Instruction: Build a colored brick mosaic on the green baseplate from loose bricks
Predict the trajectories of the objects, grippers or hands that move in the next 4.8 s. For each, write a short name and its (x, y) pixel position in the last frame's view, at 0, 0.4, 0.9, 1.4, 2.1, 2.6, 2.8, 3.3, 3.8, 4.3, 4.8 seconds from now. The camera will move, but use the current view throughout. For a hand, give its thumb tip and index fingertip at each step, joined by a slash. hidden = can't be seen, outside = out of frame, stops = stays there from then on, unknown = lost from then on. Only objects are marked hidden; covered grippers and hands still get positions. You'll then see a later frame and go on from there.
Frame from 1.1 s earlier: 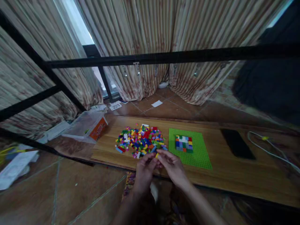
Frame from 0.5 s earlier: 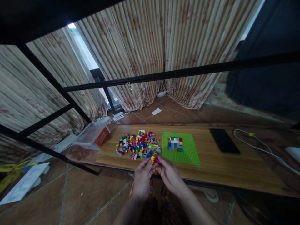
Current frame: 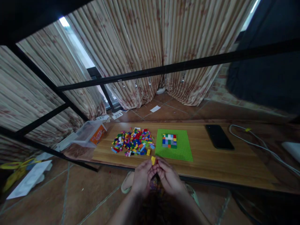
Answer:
small yellow brick: (153, 160) (144, 157) (136, 154) (132, 148) hidden hidden hidden hidden hidden hidden hidden
small magenta brick: (157, 162) (152, 152) (148, 143) (142, 143) (141, 132) (144, 130) (146, 132) hidden hidden hidden (138, 148)
right hand: (159, 161)/(158, 159) (164, 154)/(162, 152) (145, 143)/(143, 143) (141, 145)/(140, 143) (142, 132)/(142, 132) (147, 130)/(143, 130) (148, 131)/(144, 133) (144, 127)/(142, 127) (128, 128)/(128, 128) (125, 130)/(123, 131) (137, 147)/(137, 149)

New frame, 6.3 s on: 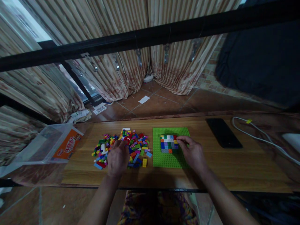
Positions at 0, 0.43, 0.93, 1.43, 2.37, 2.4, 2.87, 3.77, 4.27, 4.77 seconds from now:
small magenta brick: (176, 141) hidden hidden hidden hidden hidden hidden (151, 158) (155, 159) (152, 165)
left hand: (127, 146)/(129, 144) (171, 150)/(173, 142) (174, 150)/(174, 140) (175, 151)/(174, 140) (97, 138)/(100, 136) (96, 137)/(98, 135) (109, 132)/(106, 131) (151, 157)/(152, 154) (156, 159)/(155, 157) (153, 165)/(153, 163)
right hand: (178, 140)/(177, 140) (174, 138)/(172, 139) (179, 135)/(178, 134) (174, 136)/(175, 134) unknown

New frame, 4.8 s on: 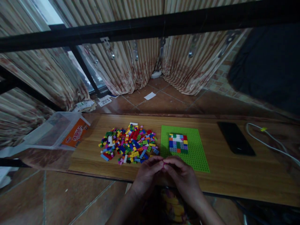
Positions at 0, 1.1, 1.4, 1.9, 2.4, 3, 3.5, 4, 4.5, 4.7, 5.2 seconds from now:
small magenta brick: (164, 162) (180, 139) (184, 142) hidden hidden (161, 166) (166, 163) (181, 139) (181, 140) (185, 142) (182, 139)
left hand: (165, 163)/(164, 160) (161, 168)/(161, 167) (161, 168)/(161, 166) (161, 168)/(160, 167) (160, 167)/(161, 166) (162, 167)/(160, 159) (163, 164)/(163, 162) (158, 167)/(158, 165) stops
right hand: (164, 165)/(162, 164) (181, 138)/(180, 138) (184, 137)/(184, 134) (181, 137)/(184, 133) (186, 137)/(185, 135) (164, 169)/(158, 165) (170, 166)/(165, 162) (183, 141)/(182, 140) (183, 141)/(183, 139) (185, 140)/(186, 138) (182, 138)/(186, 136)

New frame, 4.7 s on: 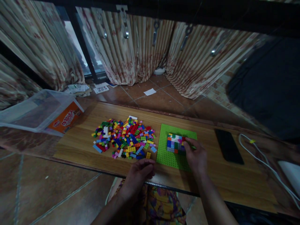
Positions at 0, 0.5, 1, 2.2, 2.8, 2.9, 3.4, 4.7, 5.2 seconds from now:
small magenta brick: (183, 143) (180, 140) (183, 143) (169, 150) (180, 142) hidden hidden (181, 143) (181, 143)
left hand: (155, 166)/(155, 164) (155, 166)/(154, 164) (150, 166)/(150, 163) (138, 161)/(136, 158) (178, 156)/(176, 144) (179, 155)/(179, 144) (178, 154)/(181, 141) (171, 159)/(172, 148) (140, 172)/(143, 171)
right hand: (184, 142)/(184, 139) (181, 139)/(184, 137) (183, 138)/(184, 136) (173, 153)/(168, 153) (184, 144)/(180, 144) (182, 143)/(178, 142) (182, 143)/(181, 142) (196, 142)/(194, 142) (202, 167)/(200, 164)

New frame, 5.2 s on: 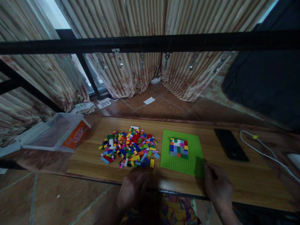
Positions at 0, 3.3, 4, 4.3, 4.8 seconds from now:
light blue brick: (157, 156) (157, 156) (157, 156) (156, 160) (179, 150)
left hand: (146, 179)/(149, 178) (196, 211)/(201, 215) (145, 137)/(145, 135) (149, 138)/(149, 137) (166, 147)/(168, 146)
right hand: (206, 168)/(205, 166) (169, 143)/(169, 141) (160, 164)/(156, 159) (160, 163)/(154, 160) (182, 153)/(178, 148)

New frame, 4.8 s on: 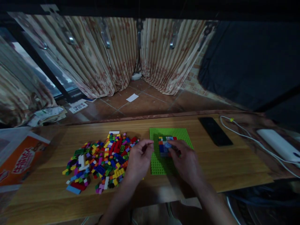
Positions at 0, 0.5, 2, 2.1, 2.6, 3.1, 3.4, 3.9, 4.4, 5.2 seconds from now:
light blue brick: (168, 145) (173, 141) (177, 148) stops
yellow 2x4 brick: (141, 174) (141, 174) (141, 174) (141, 174) (141, 174) (141, 174) (141, 174) (141, 174) (141, 174) (159, 159)
left hand: (153, 146)/(155, 144) (163, 148)/(166, 145) (173, 157)/(175, 153) (173, 157)/(175, 153) (173, 158)/(175, 153) (173, 160)/(174, 154) (170, 158)/(172, 153) (150, 141)/(152, 138) (132, 134)/(135, 133) (139, 138)/(141, 137)
right hand: (171, 148)/(167, 144) (177, 144)/(173, 139) (177, 151)/(178, 146) (176, 151)/(178, 146) (178, 147)/(178, 147) (177, 147)/(178, 149) (176, 147)/(178, 149) (185, 140)/(184, 144) (146, 180)/(139, 169) (155, 162)/(155, 157)

